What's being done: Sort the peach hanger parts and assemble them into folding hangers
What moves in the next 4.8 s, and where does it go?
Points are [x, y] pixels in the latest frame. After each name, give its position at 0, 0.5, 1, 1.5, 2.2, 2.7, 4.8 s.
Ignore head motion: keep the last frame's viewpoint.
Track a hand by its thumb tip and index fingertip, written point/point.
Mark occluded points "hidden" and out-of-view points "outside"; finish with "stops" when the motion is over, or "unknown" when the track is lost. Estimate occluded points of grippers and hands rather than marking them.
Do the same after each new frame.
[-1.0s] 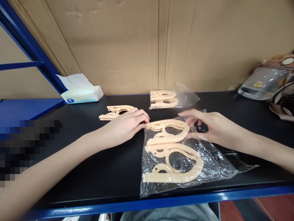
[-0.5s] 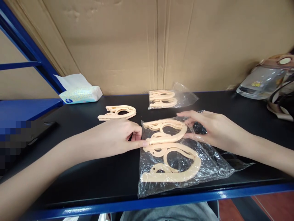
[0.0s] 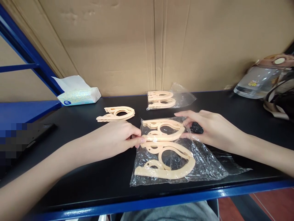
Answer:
peach folding hanger: [119, 112] [119, 112] [119, 113] [153, 113] [173, 124] [172, 124] [227, 145]
left hand: [147, 138]/[132, 151] [122, 117]/[122, 100] [116, 116]/[117, 105] [147, 125]/[148, 100] [159, 141]/[165, 106] [157, 139]/[160, 106] [136, 177]/[132, 182]
right hand: [182, 134]/[175, 117] [191, 125]/[183, 113] [192, 120]/[185, 111] [191, 116]/[184, 108] [193, 128]/[190, 132] [191, 127]/[184, 130] [229, 158]/[215, 126]

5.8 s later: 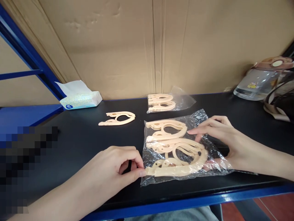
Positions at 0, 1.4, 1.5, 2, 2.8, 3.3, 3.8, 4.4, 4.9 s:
peach folding hanger: [118, 118] [118, 118] [121, 118] [125, 110] [180, 123] [179, 123] [178, 122] [179, 123] [182, 126]
left hand: [147, 168]/[140, 178] [126, 124]/[126, 114] [124, 121]/[124, 107] [129, 118]/[126, 105] [168, 140]/[171, 106] [165, 137]/[169, 107] [162, 133]/[174, 111] [162, 135]/[173, 114] [171, 141]/[173, 113]
right hand: [202, 167]/[187, 134] [209, 119]/[193, 111] [206, 109]/[193, 102] [188, 112]/[184, 108] [187, 115]/[197, 123] [187, 114]/[189, 121] [187, 113]/[187, 121] [185, 115]/[186, 123] [186, 145]/[173, 112]

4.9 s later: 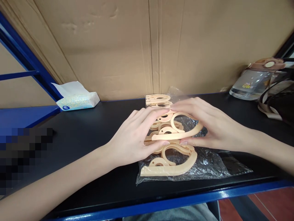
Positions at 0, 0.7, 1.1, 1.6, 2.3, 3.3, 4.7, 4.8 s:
clear plastic bag: [185, 156] [185, 156] [185, 150] [184, 151] [183, 151] [191, 152] [174, 140] [174, 140]
peach folding hanger: [175, 125] [226, 123] [212, 130] [184, 137] [168, 140] hidden [168, 134] [167, 133]
bunch of folded peach hangers: [168, 149] [168, 149] [168, 149] [168, 149] [167, 150] [172, 144] [169, 139] [168, 139]
left hand: [166, 141]/[169, 113] [164, 165]/[164, 120] [163, 166]/[166, 121] [162, 166]/[167, 121] [164, 165]/[167, 123] [194, 166]/[202, 143] [198, 175]/[188, 178] [199, 175]/[189, 177]
right hand: [181, 145]/[168, 112] [230, 130]/[207, 106] [220, 140]/[197, 114] [205, 147]/[181, 113] [190, 142]/[173, 113] [193, 114]/[183, 103] [182, 123]/[192, 130] [178, 127]/[189, 132]

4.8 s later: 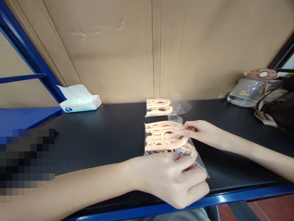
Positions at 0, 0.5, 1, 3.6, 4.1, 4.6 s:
clear plastic bag: [174, 144] [196, 147] [214, 150] [163, 105] stops
peach folding hanger: [168, 137] [185, 138] [204, 139] hidden hidden hidden
bunch of folded peach hangers: [169, 143] [193, 148] [211, 149] [161, 104] stops
left hand: [197, 178]/[188, 180] [201, 120]/[201, 115] [179, 98]/[182, 103] unknown
right hand: [178, 131]/[188, 137] [188, 127]/[187, 114] [208, 129]/[198, 112] [173, 141]/[170, 141] [173, 141]/[166, 137] [168, 139]/[164, 122]

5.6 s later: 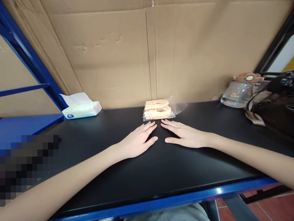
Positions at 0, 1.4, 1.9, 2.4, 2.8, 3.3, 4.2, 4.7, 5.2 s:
clear plastic bag: [159, 109] [159, 109] [160, 109] [161, 106] [162, 115] [160, 135] [144, 93] [211, 101] [213, 108]
clear plastic bag: [164, 114] [164, 114] [164, 114] [164, 114] [164, 114] [164, 114] [164, 114] [164, 114] [164, 108]
bunch of folded peach hangers: [157, 109] [157, 109] [157, 109] [159, 105] [158, 115] [160, 135] [175, 155] stops
bunch of folded peach hangers: [157, 115] [157, 115] [157, 115] [157, 115] [157, 115] [157, 115] [157, 115] [157, 115] [159, 108]
left hand: [158, 138]/[157, 125] [158, 130]/[160, 124] [149, 102]/[149, 106] [155, 100]/[156, 101] [154, 102]/[157, 106] [147, 115]/[154, 119] [136, 81]/[139, 84] unknown
right hand: [167, 142]/[162, 124] [169, 129]/[163, 126] [173, 106]/[176, 109] [163, 103]/[162, 103] [166, 114]/[164, 107] [161, 127]/[155, 117] [187, 76]/[174, 92] [219, 97]/[220, 90] [198, 95]/[197, 95]

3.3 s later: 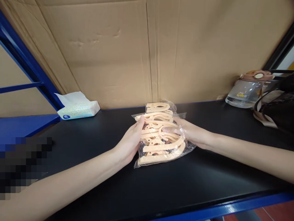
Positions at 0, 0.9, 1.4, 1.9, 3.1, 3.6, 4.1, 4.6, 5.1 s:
clear plastic bag: [162, 139] [144, 92] [215, 101] [218, 108] stops
clear plastic bag: [162, 107] [162, 107] [162, 107] [167, 109] [82, 101] [172, 103] [216, 104] [214, 103] [214, 103]
bunch of folded peach hangers: [162, 138] [178, 159] stops
bunch of folded peach hangers: [158, 107] [158, 107] [158, 107] [160, 108] [167, 126] [162, 134] stops
peach folding hanger: hidden hidden hidden hidden [168, 134] [165, 136] [165, 136] [164, 135] [166, 96]
left hand: [147, 116]/[155, 120] [135, 78]/[139, 82] unknown
right hand: [164, 130]/[157, 119] [193, 73]/[177, 91] [225, 97]/[226, 89] [202, 94]/[201, 94] [168, 125]/[164, 120] [198, 84]/[183, 97] [215, 93]/[222, 81] [159, 127]/[167, 124] [154, 85]/[163, 92]

